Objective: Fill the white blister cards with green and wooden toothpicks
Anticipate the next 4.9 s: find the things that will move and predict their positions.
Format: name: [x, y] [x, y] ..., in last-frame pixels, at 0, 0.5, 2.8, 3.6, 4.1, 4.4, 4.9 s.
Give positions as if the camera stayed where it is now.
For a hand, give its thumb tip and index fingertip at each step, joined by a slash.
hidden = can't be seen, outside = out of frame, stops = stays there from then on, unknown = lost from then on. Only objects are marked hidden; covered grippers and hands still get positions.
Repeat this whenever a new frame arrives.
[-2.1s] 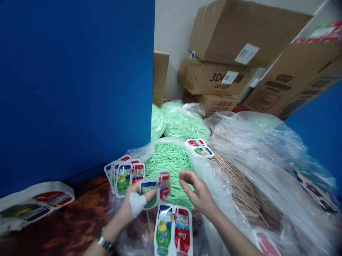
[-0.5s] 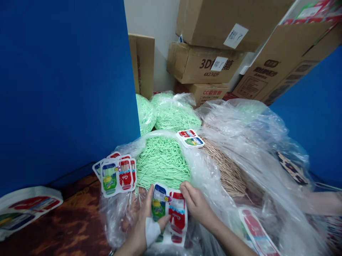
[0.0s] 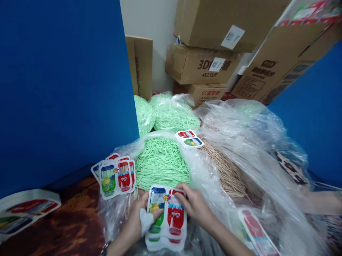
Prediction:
soda-print white pouch: [167, 211] [167, 210] [200, 185] [198, 196] [200, 199] [201, 201] [199, 201]
left hand: [161, 208]/[159, 196] [169, 217]/[160, 185] [204, 185]/[205, 179] [204, 212]/[202, 188] unknown

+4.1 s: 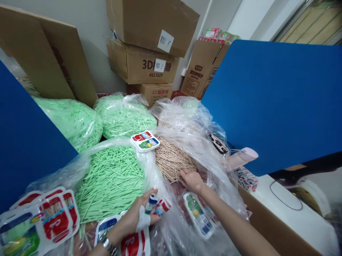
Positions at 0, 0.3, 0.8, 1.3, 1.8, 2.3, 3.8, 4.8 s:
soda-print white pouch: [155, 205] [155, 207] [156, 208] [151, 197] [164, 185] [156, 204] [158, 205] [156, 189]
bunch of wooden toothpicks: hidden hidden hidden hidden hidden hidden [183, 172] [191, 159]
right hand: [181, 180]/[182, 177] [173, 183]/[177, 177] [174, 173]/[171, 174] [174, 174]/[176, 182] [171, 181]/[166, 187] [179, 183]/[180, 182] [179, 170]/[178, 174] [187, 157]/[184, 157]

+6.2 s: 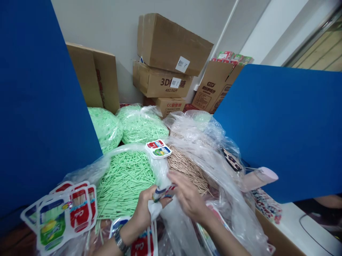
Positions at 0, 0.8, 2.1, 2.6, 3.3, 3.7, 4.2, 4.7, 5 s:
soda-print white pouch: hidden [129, 188] [119, 172] [121, 166] [119, 172] [118, 173] [113, 175] [112, 177] [116, 182]
bunch of green toothpicks: hidden hidden hidden hidden hidden hidden hidden [135, 174] [143, 176]
right hand: [180, 186]/[175, 169] [130, 183]/[136, 183] [146, 185]/[148, 192] [142, 184]/[145, 188] [142, 181]/[138, 181] [134, 183]/[133, 184] [137, 175]/[138, 175] [133, 176]/[134, 178] [139, 161]/[138, 167]

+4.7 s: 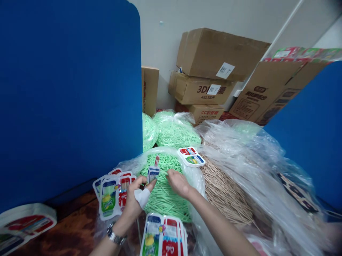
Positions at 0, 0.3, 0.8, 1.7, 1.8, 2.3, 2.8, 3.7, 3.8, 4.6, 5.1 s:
soda-print white pouch: [154, 172] [156, 177] [166, 184] [167, 186] [167, 184] [168, 187] [154, 184] [145, 181] [146, 181] [162, 192] [162, 195]
bunch of green toothpicks: [169, 175] [180, 179] [191, 164] [171, 183] hidden hidden hidden hidden hidden hidden hidden
few green toothpicks: hidden hidden hidden hidden hidden hidden hidden hidden hidden [182, 168] [175, 172]
left hand: [154, 181]/[146, 190] [156, 186]/[147, 194] [164, 196]/[158, 205] [167, 195]/[163, 203] [166, 196]/[163, 201] [160, 190]/[163, 191] [157, 190]/[157, 184] [148, 188]/[147, 185] [150, 188]/[149, 185] [164, 198]/[165, 199] [167, 201]/[167, 203]
right hand: [168, 176]/[168, 178] [178, 163]/[175, 169] [189, 160]/[184, 163] [175, 184]/[171, 173] [181, 181]/[177, 165] [178, 174]/[178, 176] [179, 178]/[177, 175] [177, 191]/[171, 189] [177, 187]/[171, 185] [180, 172]/[187, 154] [173, 178]/[179, 159]

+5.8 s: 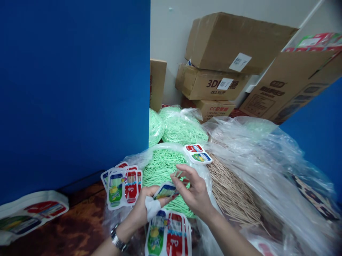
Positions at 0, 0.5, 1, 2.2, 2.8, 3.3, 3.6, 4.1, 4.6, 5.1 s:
soda-print white pouch: [167, 191] [167, 192] [166, 193] [165, 199] [161, 199] [125, 188] [127, 188] [130, 186] stops
soda-print white pouch: [166, 233] [166, 233] [166, 233] [166, 233] [166, 233] [166, 233] [166, 233] [168, 231] [175, 227] [161, 209]
left hand: [172, 198]/[171, 203] [171, 199]/[167, 206] [169, 199]/[166, 204] [168, 203]/[162, 212] [163, 207]/[158, 216] [125, 187]/[124, 185] [123, 185]/[114, 175] [136, 200]/[135, 188] [170, 229]/[161, 196] [156, 200]/[148, 210]
right hand: [176, 179]/[177, 167] [179, 181]/[174, 179] [178, 191]/[170, 181] [174, 200]/[169, 195] [164, 207]/[163, 202] [177, 216]/[176, 210] [180, 223]/[181, 216] [182, 209]/[184, 214] [184, 200]/[188, 213] [183, 202]/[182, 199]

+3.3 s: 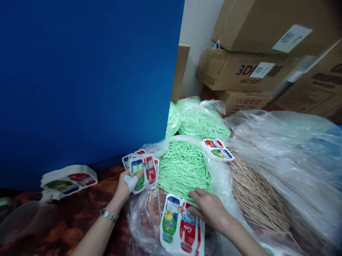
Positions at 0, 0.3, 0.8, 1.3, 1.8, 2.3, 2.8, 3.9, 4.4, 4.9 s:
soda-print white pouch: [180, 225] [180, 225] [184, 217] [194, 214] [180, 196] [199, 202] [210, 201] hidden hidden [242, 208]
left hand: [143, 171]/[142, 169] [142, 170]/[133, 160] [154, 184]/[153, 174] [186, 216]/[177, 184] [173, 187]/[165, 194] unknown
right hand: [192, 205]/[191, 200] [195, 212]/[196, 206] [197, 200]/[199, 205] [203, 192]/[206, 205] [201, 193]/[198, 191] [193, 195]/[192, 198] [209, 200]/[208, 206] [251, 179]/[251, 179] [243, 179]/[245, 178] [271, 180]/[269, 187]

